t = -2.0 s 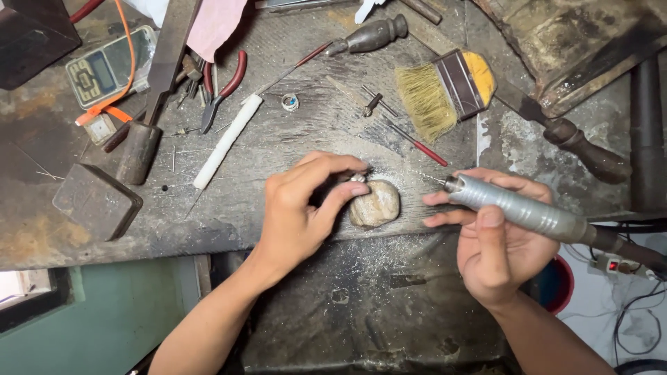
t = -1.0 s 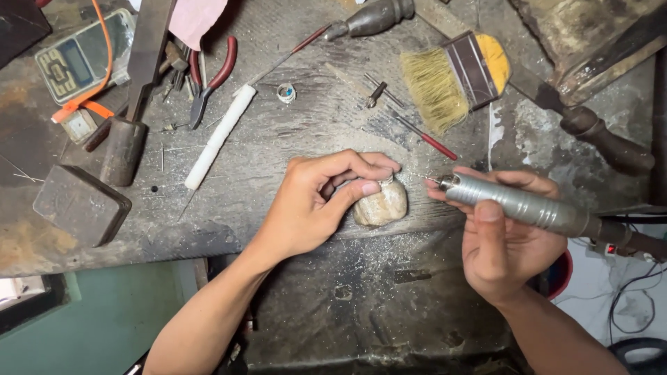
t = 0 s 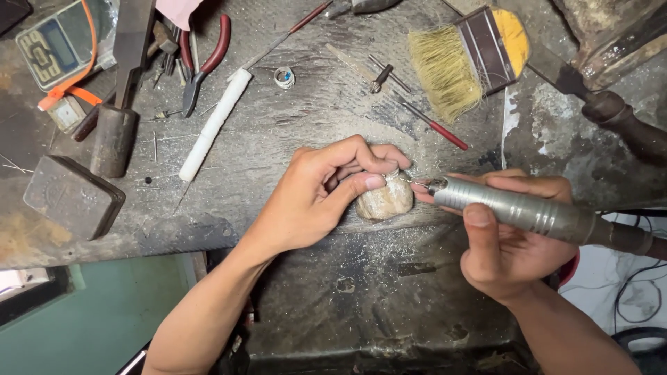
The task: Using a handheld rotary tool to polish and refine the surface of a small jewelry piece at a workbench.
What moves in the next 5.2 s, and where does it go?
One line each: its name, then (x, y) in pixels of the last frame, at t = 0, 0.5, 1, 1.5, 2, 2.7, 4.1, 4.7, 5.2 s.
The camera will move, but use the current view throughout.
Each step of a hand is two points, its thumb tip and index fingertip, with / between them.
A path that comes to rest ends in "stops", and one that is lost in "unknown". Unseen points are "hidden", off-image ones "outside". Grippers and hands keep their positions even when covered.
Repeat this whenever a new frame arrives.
silver rotary tool handpiece: (511, 208) (510, 207) (506, 207) (505, 212) (512, 216) (509, 213) (505, 212) (499, 226) (501, 223)
left hand: (383, 176)/(382, 181) (384, 179)/(379, 184) (383, 178)/(374, 186) stops
right hand: (473, 205)/(501, 184) (470, 203)/(498, 184) (451, 198)/(474, 175) (443, 205)/(472, 178) (460, 210)/(486, 181) (455, 209)/(482, 179) (454, 206)/(482, 179) (438, 216)/(464, 184) (430, 213)/(458, 182)

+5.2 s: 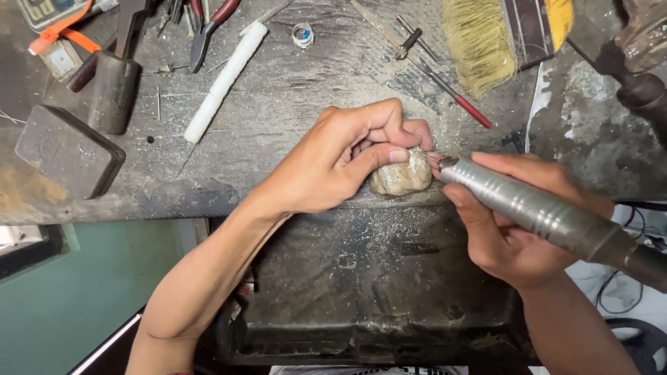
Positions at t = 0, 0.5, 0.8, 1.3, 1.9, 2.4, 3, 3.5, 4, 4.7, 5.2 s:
silver rotary tool handpiece: (526, 204) (583, 207) (589, 183) (573, 173) (535, 189) (528, 199) (527, 201) (528, 202) (524, 201) (527, 204) (535, 208)
left hand: (409, 151)/(395, 157) (406, 149)/(405, 149) (408, 143)/(411, 143) (409, 147)/(410, 145) (407, 151)/(395, 159) (402, 151)/(391, 159) (405, 152)/(389, 158) (408, 153)/(389, 158) (408, 151)/(394, 159) (405, 150)/(398, 153) (403, 147)/(402, 150)
right hand: (451, 191)/(483, 160) (520, 194)/(548, 161) (550, 182)/(567, 146) (537, 179)/(545, 150) (492, 178)/(517, 159) (463, 185)/(500, 158) (456, 181)/(487, 160) (452, 183)/(482, 158) (451, 187)/(480, 162) (459, 192)/(493, 160) (466, 191)/(493, 166)

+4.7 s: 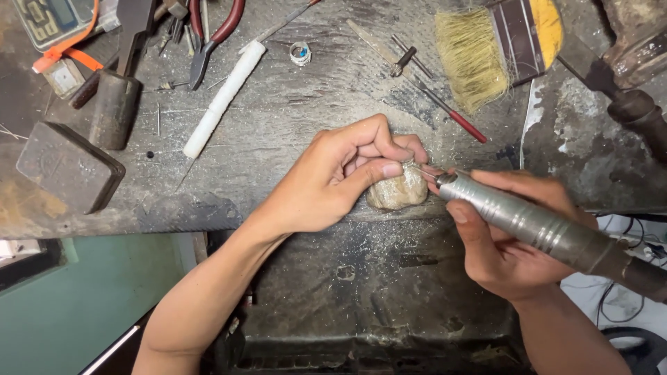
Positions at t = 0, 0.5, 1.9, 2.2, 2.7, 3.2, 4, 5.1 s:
silver rotary tool handpiece: (521, 220) (529, 224) (559, 198) (552, 194) (549, 194) (549, 195) (538, 195) (529, 199)
plain silver ring: (409, 165) (406, 162) (401, 151) (401, 152) (401, 148) (397, 151) (381, 153) (341, 153)
left hand: (400, 166)/(393, 170) (399, 164)/(397, 168) (399, 150)/(413, 138) (399, 149)/(408, 144) (401, 156)/(415, 128) (402, 168)/(407, 111) (392, 168)/(396, 130) (216, 128)/(200, 116)
right hand: (455, 207)/(488, 176) (461, 207)/(488, 182) (511, 192)/(530, 153) (503, 190)/(524, 151) (501, 190)/(519, 152) (500, 191)/(517, 150) (490, 191)/(504, 149) (480, 191)/(497, 153)

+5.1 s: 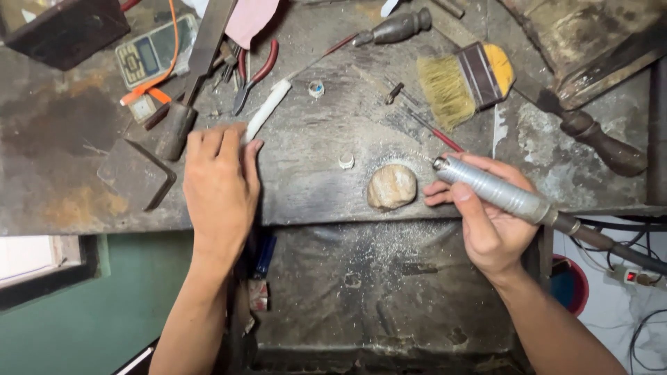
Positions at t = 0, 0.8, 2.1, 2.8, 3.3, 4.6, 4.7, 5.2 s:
silver rotary tool handpiece: (494, 190) (485, 226) (543, 183) (502, 194) (493, 195) stops
plain silver ring: (346, 161) (346, 161) (392, 162) (399, 166) stops
white wax stick: (261, 118) (395, 184) (272, 141) stops
left hand: (254, 139)/(243, 130) (375, 200)/(389, 190) (391, 162)/(404, 139) (392, 161)/(391, 171) (392, 163)/(391, 163) (390, 166)/(386, 173) stops
right hand: (455, 185)/(467, 156) (448, 223)/(452, 197) (517, 178)/(538, 160) (463, 189)/(487, 171) (453, 189)/(480, 170) (449, 186)/(475, 169) stops

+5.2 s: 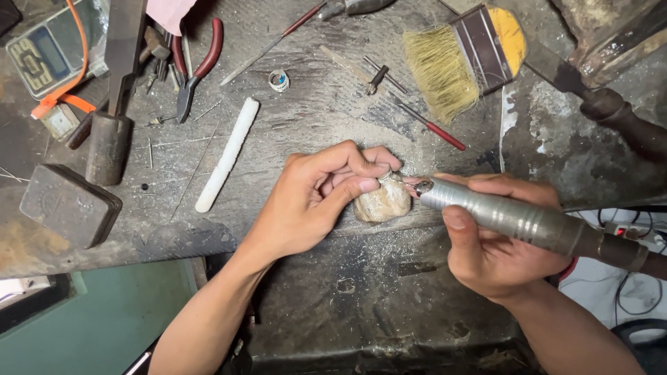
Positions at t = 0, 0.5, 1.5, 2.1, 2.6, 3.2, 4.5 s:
silver rotary tool handpiece: (500, 214) (500, 216) (501, 219) (498, 218) (497, 218) (532, 219) (504, 221)
right hand: (448, 210)/(484, 182) (435, 209)/(469, 183) (432, 208)/(461, 180) (427, 208)/(457, 179) (426, 208)/(456, 179) (479, 213)/(507, 179) (450, 207)/(484, 183)

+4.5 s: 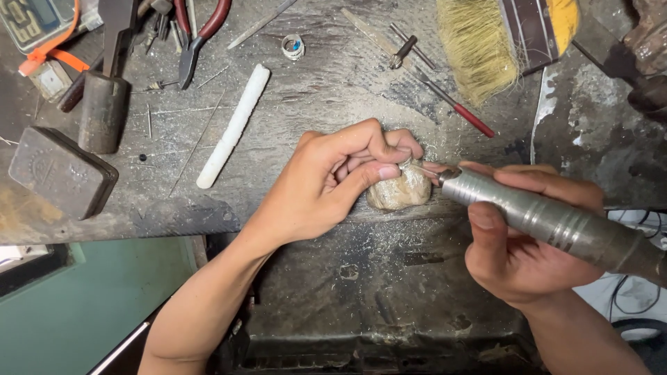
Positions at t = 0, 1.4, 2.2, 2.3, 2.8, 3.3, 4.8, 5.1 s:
silver rotary tool handpiece: (537, 217) (541, 216) (529, 208) (532, 209) (531, 209) (523, 215) (535, 210) (526, 216)
right hand: (476, 198)/(516, 174) (469, 202)/(505, 170) (457, 197)/(490, 163) (451, 199)/(487, 165) (450, 197)/(474, 166) (443, 206)/(472, 167) (452, 199)/(480, 168) (438, 203)/(469, 172)

